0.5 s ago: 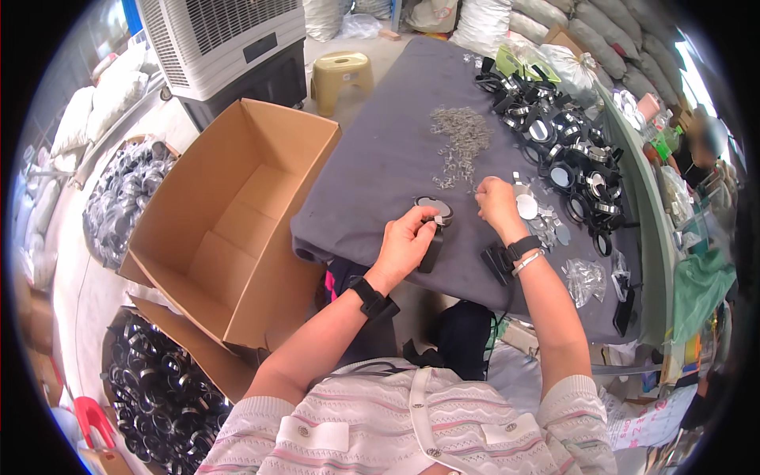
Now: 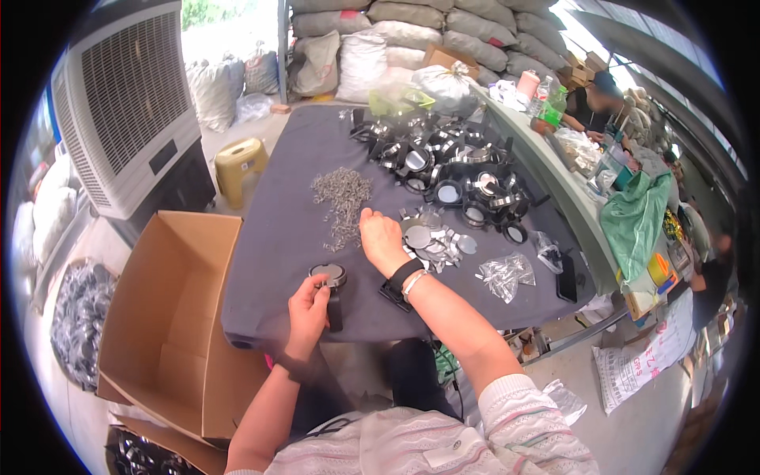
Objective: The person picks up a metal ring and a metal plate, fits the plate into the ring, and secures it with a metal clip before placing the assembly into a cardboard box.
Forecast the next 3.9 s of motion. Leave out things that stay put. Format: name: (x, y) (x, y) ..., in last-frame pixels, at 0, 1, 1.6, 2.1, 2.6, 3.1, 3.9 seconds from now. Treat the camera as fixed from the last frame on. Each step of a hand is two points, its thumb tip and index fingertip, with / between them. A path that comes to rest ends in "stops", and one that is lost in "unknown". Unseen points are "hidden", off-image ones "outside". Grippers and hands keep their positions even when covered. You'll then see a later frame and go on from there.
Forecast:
small metal spring clip: (360, 214) (341, 278) (319, 286) (318, 281) hidden hidden hidden
thin metal pin: hidden hidden hidden hidden hidden (470, 259) (349, 280)
right hand: (369, 225)/(371, 222) (348, 277)/(351, 275) (331, 286)/(336, 284) (404, 278)/(406, 275) (481, 274)/(480, 271) (474, 273)/(474, 270) (357, 282)/(353, 281)

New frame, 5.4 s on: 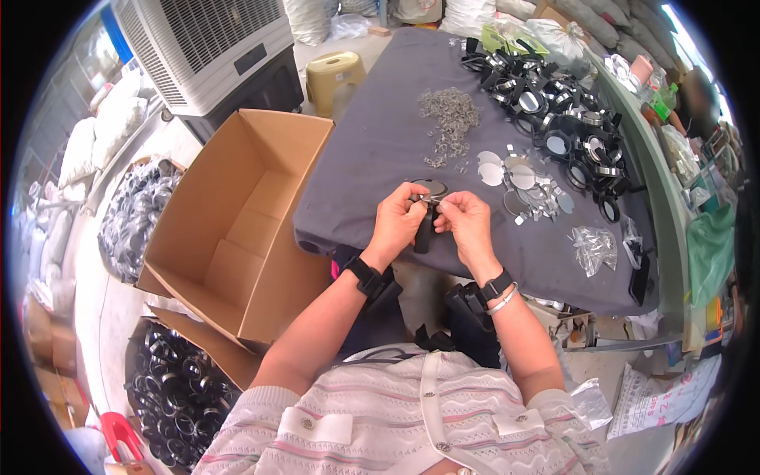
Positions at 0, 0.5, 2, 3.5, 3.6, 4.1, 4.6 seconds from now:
metal ring with round plate and black handle: (429, 194) (439, 190) (413, 195) (435, 208) (433, 207) (413, 214) (411, 211)
small flat black strip: hidden hidden hidden (487, 225) (484, 223) (425, 215) (428, 205)
left hand: (421, 203)/(426, 197) (427, 199)/(432, 193) (406, 202)/(405, 189) (414, 207)/(408, 208) (412, 205)/(408, 205) (413, 207)/(411, 210) (418, 222)/(409, 214)
right hand: (442, 201)/(441, 202) (444, 201)/(443, 202) (419, 210)/(424, 199) (485, 223)/(498, 216) (480, 221)/(486, 216) (425, 222)/(432, 211) (426, 212)/(432, 201)

